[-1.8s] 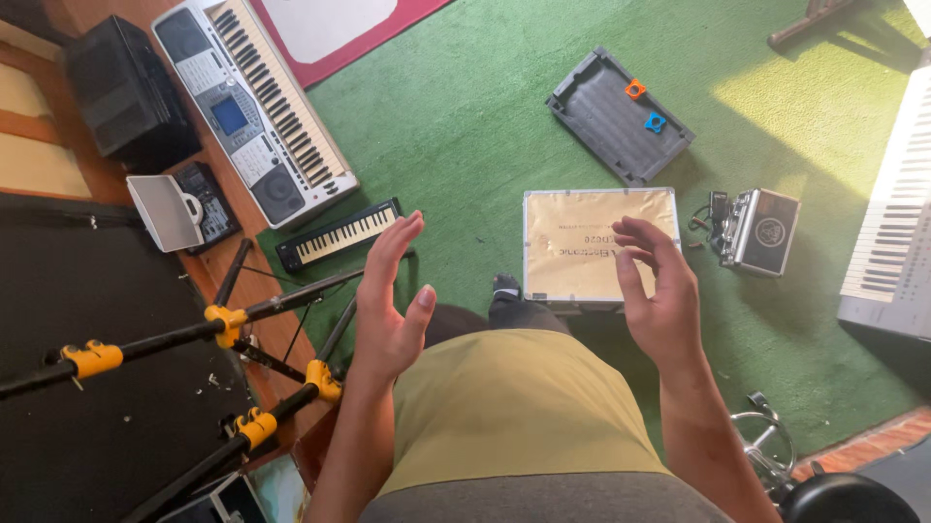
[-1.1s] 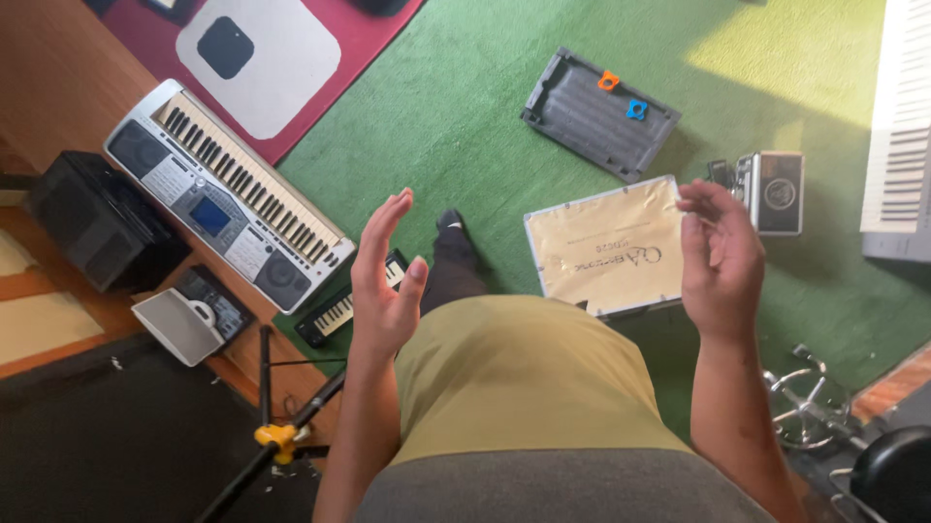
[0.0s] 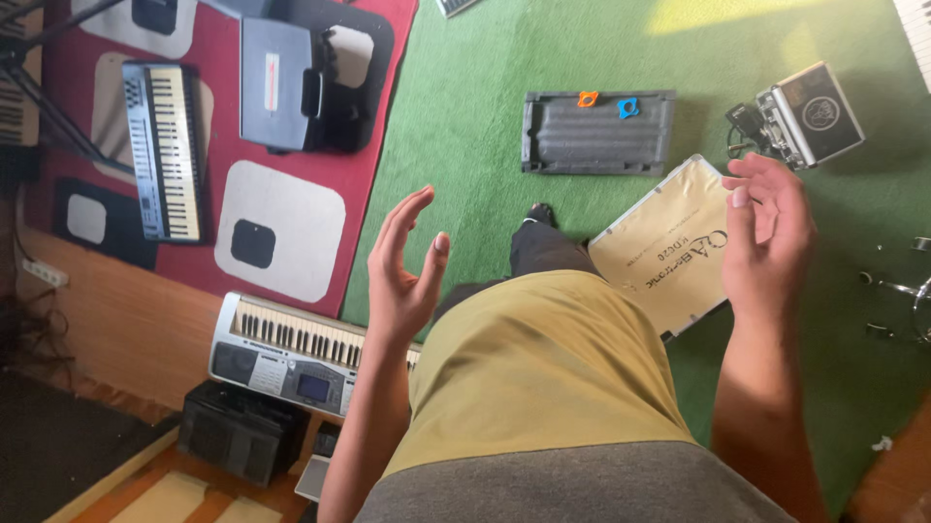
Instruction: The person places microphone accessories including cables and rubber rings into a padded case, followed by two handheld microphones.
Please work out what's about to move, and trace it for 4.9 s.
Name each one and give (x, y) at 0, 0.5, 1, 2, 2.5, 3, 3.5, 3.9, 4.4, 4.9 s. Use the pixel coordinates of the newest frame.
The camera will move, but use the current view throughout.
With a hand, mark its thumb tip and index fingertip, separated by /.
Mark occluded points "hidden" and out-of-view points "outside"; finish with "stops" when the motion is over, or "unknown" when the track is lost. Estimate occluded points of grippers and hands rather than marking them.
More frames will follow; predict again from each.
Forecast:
orange rubber microphone ring: (588, 99) (588, 99) (588, 99) (588, 99) (588, 99) (593, 96) (582, 92) (572, 89) (599, 78) outside
blue rubber microphone ring: (628, 108) (628, 108) (628, 108) (628, 108) (628, 108) (628, 108) (623, 111) (612, 147) (650, 145) (750, 145)
left hand: (444, 235)/(426, 191) (599, 30)/outside outside (633, 67)/(650, 53) (601, 94)/(614, 84) (585, 97)/(602, 95) (583, 93)/(587, 88) (576, 87)/(571, 82) (604, 57)/(598, 75) outside
right hand: (738, 194)/(748, 167) (852, 110)/(889, 72) (856, 92)/(898, 79) (690, 129)/(704, 124) (636, 123)/(647, 119) (622, 109)/(640, 97) (618, 113)/(635, 103) (612, 142)/(626, 135) (658, 143)/(670, 132) (793, 149)/(789, 123)

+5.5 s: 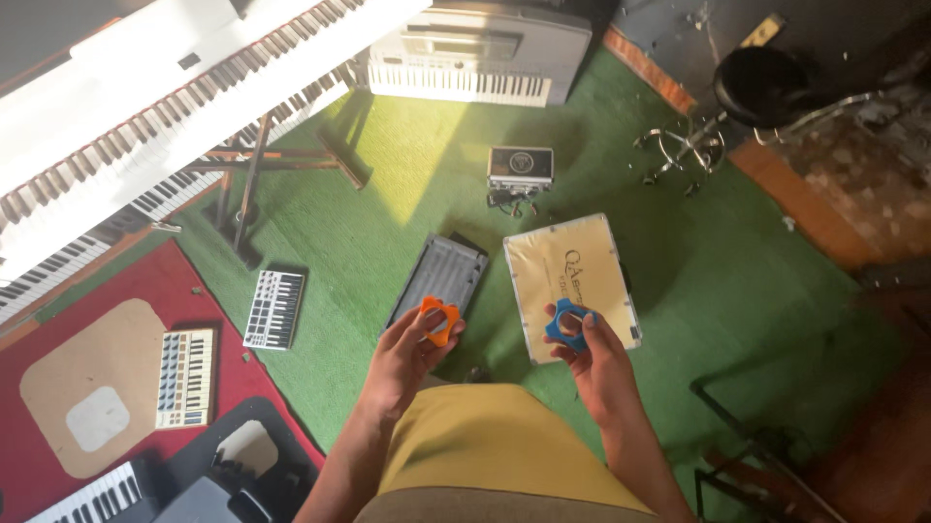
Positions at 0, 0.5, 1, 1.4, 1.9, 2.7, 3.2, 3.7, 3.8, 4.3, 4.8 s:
orange rubber microphone ring: (436, 321) (431, 303) (481, 325) (620, 382) (780, 479) outside outside outside outside outside outside
blue rubber microphone ring: (570, 324) (565, 348) (613, 446) outside outside outside outside outside outside outside outside
left hand: (418, 320)/(440, 309) (416, 296)/(435, 290) (466, 322)/(479, 309) (612, 377)/(623, 367) (779, 477)/(781, 459) outside outside outside outside outside outside
right hand: (590, 320)/(567, 309) (586, 356)/(578, 336) (630, 468)/(627, 444) outside outside outside outside outside outside outside outside

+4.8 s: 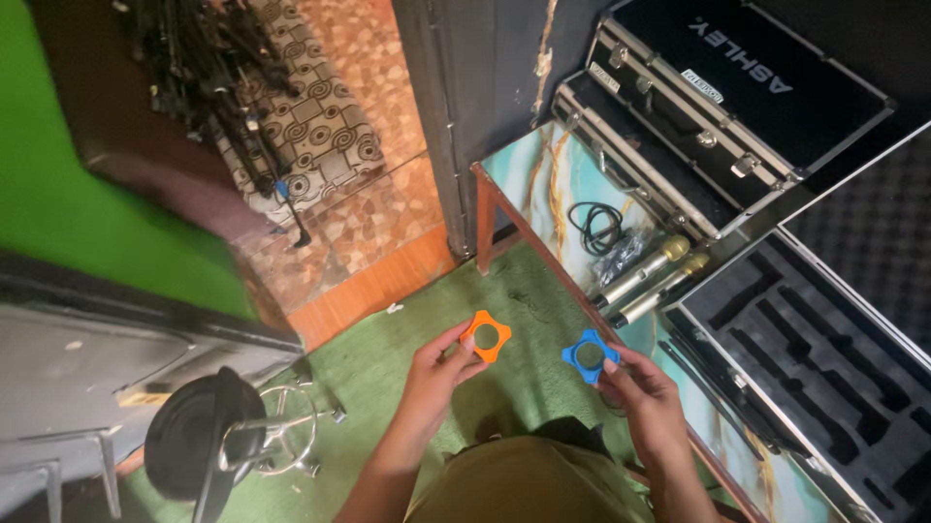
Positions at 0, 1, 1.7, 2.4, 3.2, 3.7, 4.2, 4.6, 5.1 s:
orange rubber microphone ring: (486, 336) (560, 217) (579, 214) (556, 230) stops
blue rubber microphone ring: (589, 356) (643, 262) (600, 258) (572, 262) stops
left hand: (468, 338)/(476, 320) (554, 196)/(557, 198) (580, 184)/(581, 189) (563, 204)/(558, 198) (639, 126)/(651, 120) (666, 179)/(655, 182) (652, 187)/(653, 185) (636, 231)/(627, 224) (639, 226)/(633, 221)
right hand: (611, 364)/(606, 347) (677, 245)/(669, 241) (622, 244)/(623, 244) (588, 246)/(596, 251) (675, 213)/(691, 215) (694, 275)/(685, 287) (683, 261)/(695, 258) (616, 244)/(626, 250) (618, 241)/(626, 252)

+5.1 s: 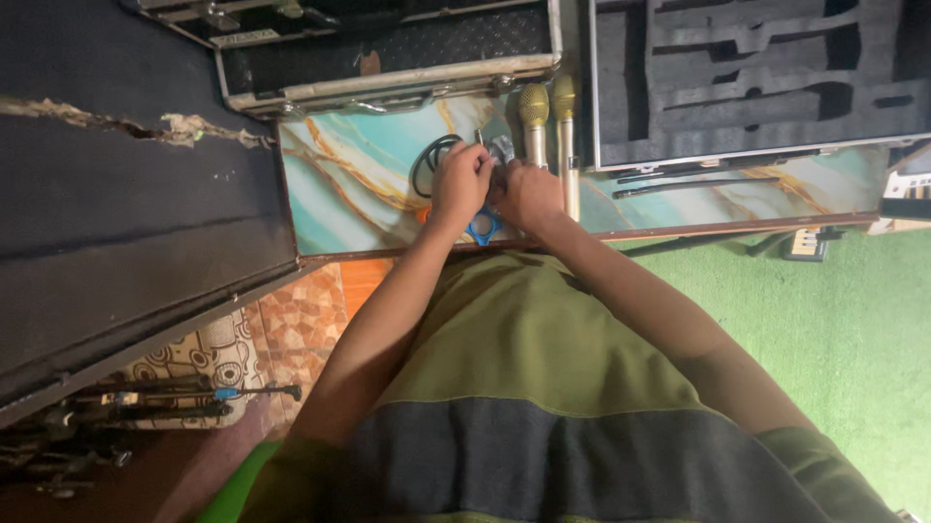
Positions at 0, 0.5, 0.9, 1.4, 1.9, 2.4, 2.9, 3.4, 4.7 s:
cable in clear plastic bag: (500, 160) (505, 162) (555, 175) (616, 170) (634, 137) (628, 75) (601, 65) (619, 65) (620, 75)
left hand: (495, 159)/(485, 161) (480, 164)/(473, 164) (563, 234)/(533, 179) (633, 228)/(616, 185) (642, 158)/(638, 148) (638, 87)/(644, 64) (622, 85)/(614, 88) (662, 89)/(656, 61) (411, 185)/(396, 170)
right hand: (495, 186)/(511, 179) (534, 233)/(529, 187) (581, 251)/(580, 202) (658, 240)/(656, 201) (669, 176)/(681, 144) (663, 100)/(657, 79) (641, 99)/(634, 83) (677, 102)/(676, 65) (478, 177)/(477, 151)

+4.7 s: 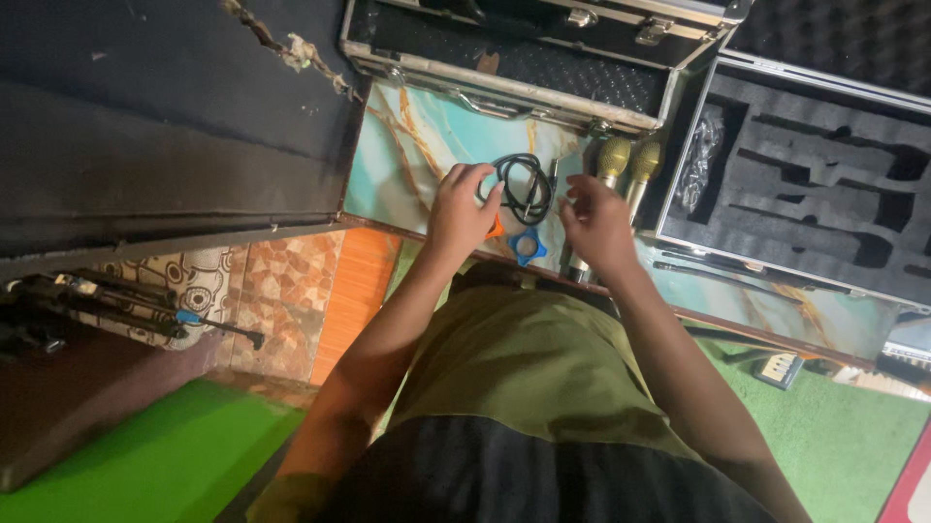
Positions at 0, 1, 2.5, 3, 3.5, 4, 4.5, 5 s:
coiled black audio cable: (522, 187) (526, 180) (639, 221) (787, 273) (886, 305) outside outside outside
left hand: (500, 187)/(491, 169) (513, 165)/(505, 159) (629, 190)/(641, 185) (772, 269)/(779, 272) (888, 294)/(885, 294) outside/(930, 261) outside outside
right hand: (561, 203)/(568, 180) (542, 189)/(554, 179) (666, 231)/(693, 200) (834, 295)/(865, 266) outside outside outside outside

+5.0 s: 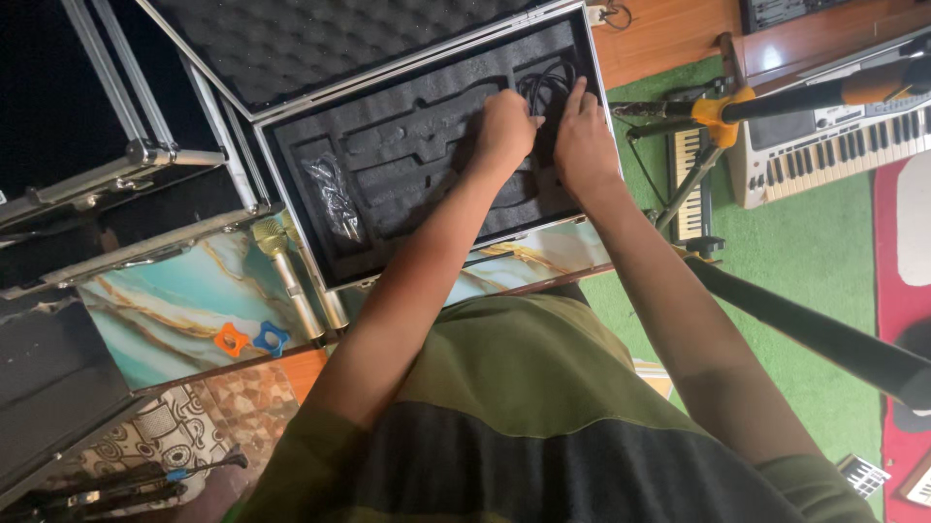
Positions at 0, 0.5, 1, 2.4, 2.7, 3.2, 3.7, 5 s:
coiled black audio cable: (550, 96) (549, 105) (553, 112) (552, 101) (550, 108) (551, 114) (549, 117) hidden
left hand: (542, 118)/(524, 123) (537, 128)/(527, 119) (536, 148)/(528, 124) (534, 138)/(527, 132) (541, 140)/(531, 132) (530, 129)/(523, 109) (525, 160)/(517, 129) outside/(116, 497)
right hand: (568, 131)/(586, 79) (564, 123)/(568, 115) (564, 156)/(588, 120) (560, 132)/(590, 108) (560, 140)/(583, 112) (575, 148)/(586, 114) (552, 169)/(557, 144) (408, 359)/(379, 307)

